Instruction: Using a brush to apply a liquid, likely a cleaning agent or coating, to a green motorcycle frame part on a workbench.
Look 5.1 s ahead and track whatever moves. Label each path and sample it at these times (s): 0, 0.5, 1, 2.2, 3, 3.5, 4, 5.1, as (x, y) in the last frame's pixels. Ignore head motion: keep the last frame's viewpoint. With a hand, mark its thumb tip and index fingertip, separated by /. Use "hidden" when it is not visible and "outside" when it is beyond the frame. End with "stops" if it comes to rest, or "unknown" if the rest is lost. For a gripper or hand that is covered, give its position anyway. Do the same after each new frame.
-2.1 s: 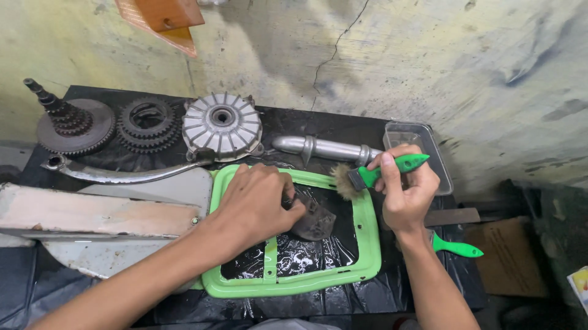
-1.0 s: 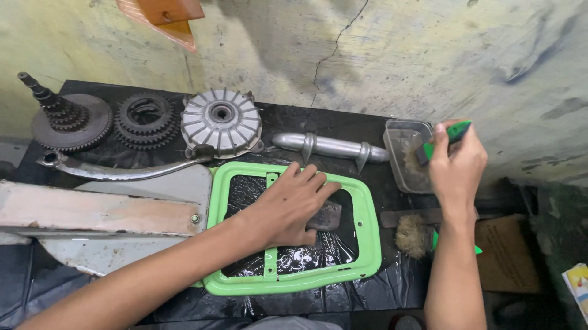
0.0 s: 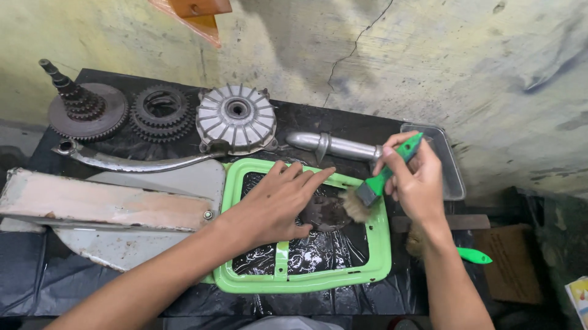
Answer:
green-handled paintbrush: (378, 182) (361, 192) (374, 191) (354, 199) (345, 195) (363, 199) (348, 197) (338, 184)
left hand: (304, 230)/(331, 168) (296, 224)/(329, 172) (299, 205)/(319, 181) (258, 139)/(257, 136) (265, 152)/(271, 98) (248, 143)/(252, 114) (255, 149)/(256, 128) (264, 156)/(261, 147)
right hand: (388, 148)/(386, 145) (373, 160)/(371, 154) (382, 157)/(382, 151) (362, 169)/(359, 158) (362, 170)/(357, 160) (376, 168)/(369, 163) (374, 184)/(372, 187) (366, 168)/(360, 163)

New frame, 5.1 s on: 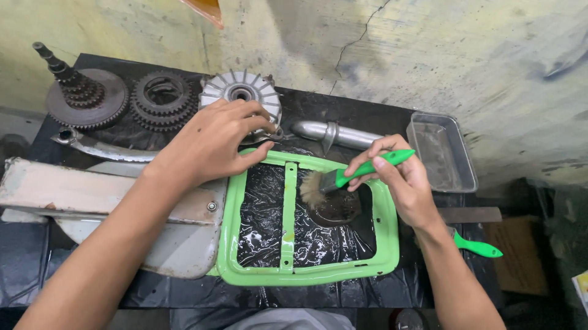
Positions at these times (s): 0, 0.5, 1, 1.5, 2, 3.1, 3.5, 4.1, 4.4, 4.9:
green-handled paintbrush: (347, 175) (372, 173) (385, 185) (392, 186) (375, 183) (388, 187) (390, 187) (394, 192) (395, 192) (410, 191)
right hand: (378, 159)/(371, 154) (402, 153)/(395, 148) (409, 159)/(402, 159) (416, 154)/(409, 152) (404, 152)/(397, 147) (411, 149)/(406, 143) (415, 154)/(409, 145) (332, 204)/(332, 198) (337, 203)/(338, 198) (362, 200)/(352, 192)

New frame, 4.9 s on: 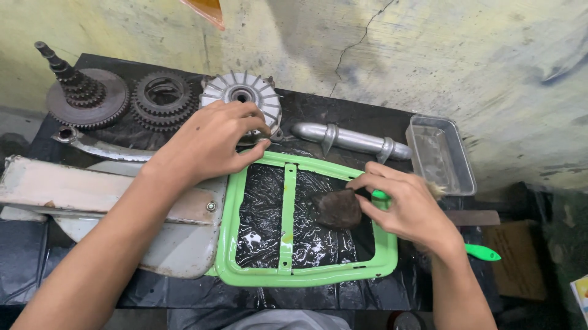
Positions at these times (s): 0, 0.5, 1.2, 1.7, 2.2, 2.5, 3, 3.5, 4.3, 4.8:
green-handled paintbrush: (409, 192) (427, 188) (409, 206) (424, 191) (358, 192) (361, 191) (368, 192) (355, 184) (389, 176) (382, 183)
small rusty metal plate: (338, 209) (345, 197) (332, 217) (332, 217) (332, 217) (332, 217) (332, 217) (332, 217) (332, 217) (349, 214)
left hand: (266, 144)/(260, 138) (268, 144)/(261, 139) (267, 145)/(260, 139) (267, 142)/(263, 135) (266, 143)/(263, 136) (268, 145)/(263, 137) (268, 144)/(260, 139) (269, 146)/(261, 140) (289, 171)/(284, 164) (317, 214)/(319, 209)
right hand: (361, 201)/(351, 193) (374, 186)/(363, 170) (363, 206)/(352, 186) (410, 177)/(397, 139) (382, 174)/(379, 165) (377, 166)/(377, 159) (378, 161)/(372, 150) (375, 157)/(370, 145) (416, 144)/(417, 138) (403, 150)/(405, 143)

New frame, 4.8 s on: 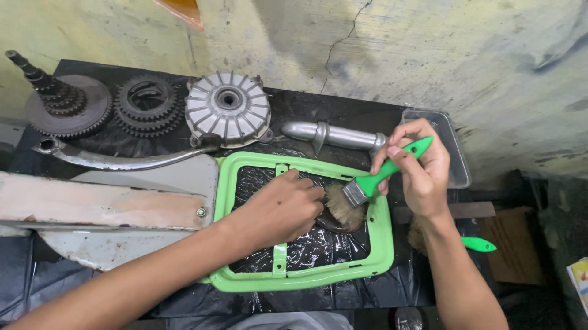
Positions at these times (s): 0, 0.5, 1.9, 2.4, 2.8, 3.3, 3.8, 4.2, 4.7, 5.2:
green-handled paintbrush: (373, 182) (346, 184) (412, 159) (394, 189) (397, 190) (400, 191) (415, 168) (401, 95) (377, 73) (371, 77)
small rusty metal plate: (341, 214) (328, 210) (327, 200) (326, 196) (329, 190) (337, 190) (351, 170) (336, 106) (326, 106) (328, 112)
left hand: (309, 215)/(312, 210) (301, 215)/(299, 209) (306, 218)/(302, 215) (309, 206)/(304, 204) (304, 195)/(308, 186) (308, 203)/(314, 197) (283, 173)/(296, 163) (278, 166)/(295, 154) (275, 164)/(292, 155) (275, 162)/(291, 154)
right hand: (393, 147)/(394, 140) (361, 158)/(360, 149) (433, 142)/(415, 137) (336, 214)/(338, 202) (343, 203)/(345, 198) (347, 199)/(345, 197) (365, 169)/(359, 172) (339, 96)/(343, 102) (338, 85)/(345, 84) (332, 83)/(326, 77)

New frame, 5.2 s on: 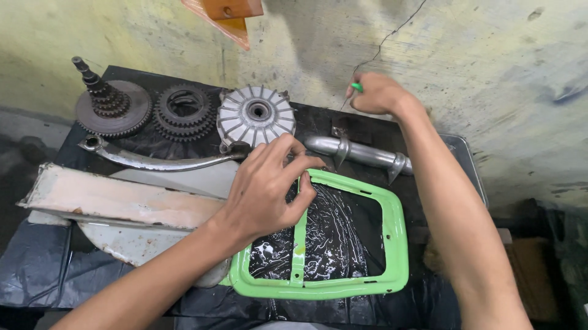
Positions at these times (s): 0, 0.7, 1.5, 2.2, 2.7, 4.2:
green-handled paintbrush: (393, 99) (361, 207) (355, 178) (423, 181) (417, 187) (420, 181)
left hand: (306, 174)/(322, 167) (297, 160)/(304, 147) (277, 155)/(287, 141) (279, 159)/(288, 147) (278, 159)/(287, 146) (276, 153)/(282, 143)
right hand: (355, 103)/(349, 96) (375, 194)/(360, 195) (384, 164)/(378, 162) (448, 146)/(446, 150) (445, 156)/(437, 159) (448, 154)/(442, 157)

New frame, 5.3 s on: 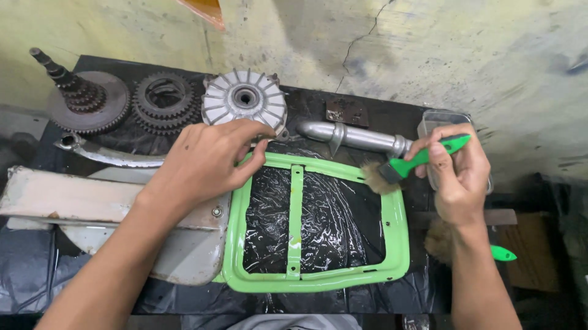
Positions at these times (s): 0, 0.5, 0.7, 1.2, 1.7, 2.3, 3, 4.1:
green-handled paintbrush: (406, 165) (343, 165) (360, 178) (324, 184) (328, 211) (332, 191) (336, 187) (325, 205)
left hand: (262, 145)/(269, 132) (257, 137)/(263, 127) (253, 133)/(259, 127) (254, 132)/(260, 129) stops
right hand: (434, 144)/(434, 141) (378, 178)/(368, 178) (399, 178)/(390, 177) (365, 178)/(362, 174) (366, 192)/(370, 187) (364, 175)/(360, 166) (374, 170)/(371, 162) (354, 182)/(350, 174)

